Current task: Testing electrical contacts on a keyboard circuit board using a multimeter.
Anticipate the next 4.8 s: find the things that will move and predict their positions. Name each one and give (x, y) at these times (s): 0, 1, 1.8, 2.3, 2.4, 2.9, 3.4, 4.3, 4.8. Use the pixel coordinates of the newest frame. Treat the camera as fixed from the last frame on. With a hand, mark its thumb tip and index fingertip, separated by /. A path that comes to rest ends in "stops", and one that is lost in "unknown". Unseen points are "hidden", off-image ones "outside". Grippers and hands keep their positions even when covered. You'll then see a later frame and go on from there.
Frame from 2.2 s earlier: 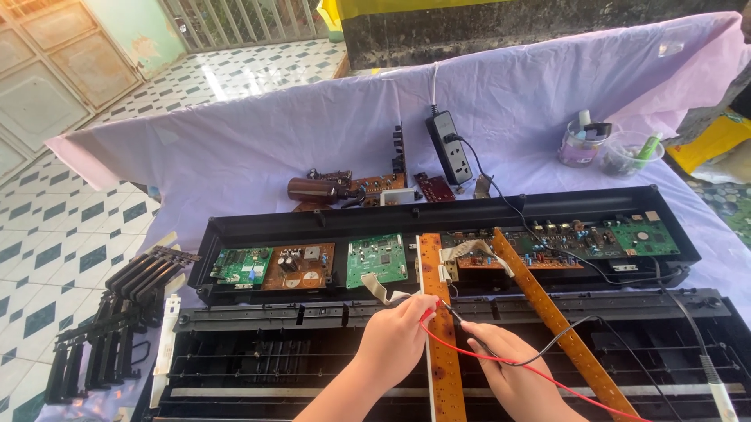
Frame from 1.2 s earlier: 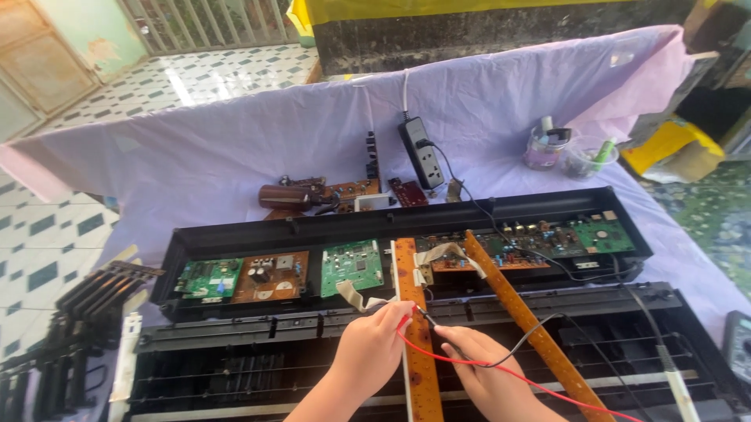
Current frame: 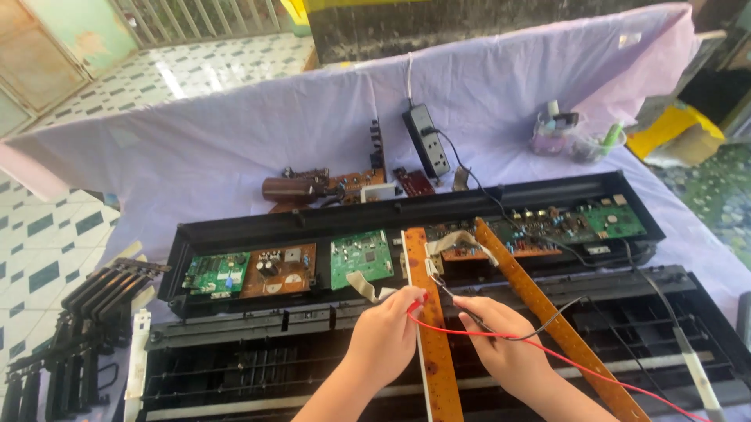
black multimeter probe: (466, 309) (453, 292) stops
right hand: (463, 320)/(453, 300) (457, 295)/(451, 289) stops

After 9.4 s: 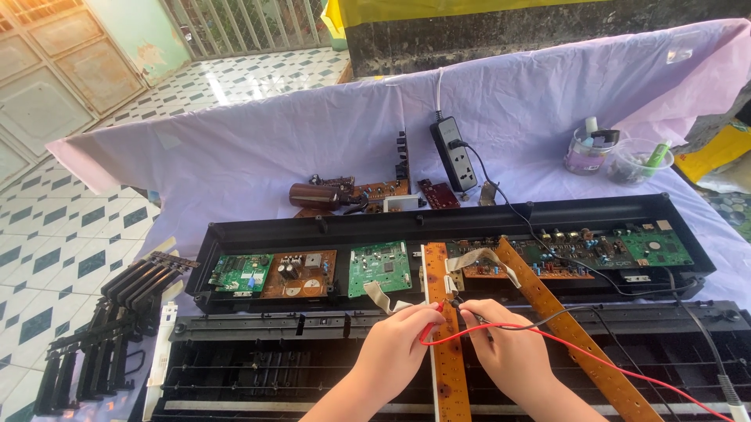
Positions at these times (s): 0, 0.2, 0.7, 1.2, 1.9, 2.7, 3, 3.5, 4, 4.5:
left hand: (425, 329)/(442, 323) (426, 330)/(441, 324) (425, 330)/(440, 323) (426, 331)/(441, 323) (425, 331)/(440, 323) (422, 330)/(440, 321) (421, 330)/(439, 321) (427, 325)/(441, 317) (423, 321)/(442, 298) (420, 318)/(436, 296)

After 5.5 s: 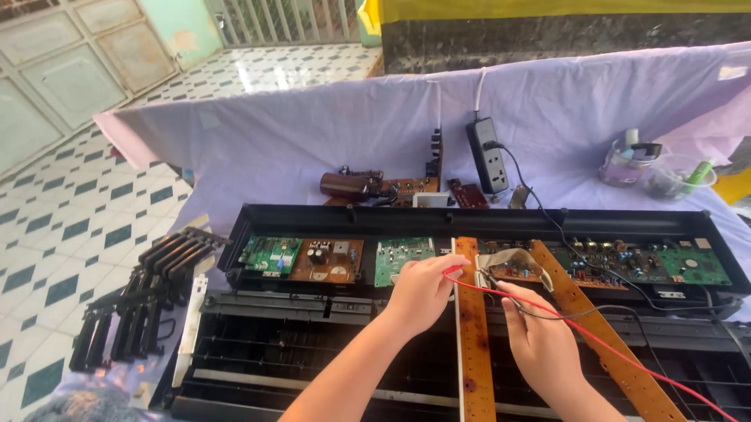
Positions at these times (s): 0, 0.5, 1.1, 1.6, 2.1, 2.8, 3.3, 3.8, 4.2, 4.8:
black multimeter probe: (505, 293) (495, 256) stops
right hand: (507, 303)/(500, 285) (491, 258)/(486, 254) (494, 259)/(488, 258) (500, 258)/(493, 258) (495, 256)/(490, 258) (492, 255)/(490, 257) (491, 255)/(490, 256) (492, 259)/(490, 258) stops

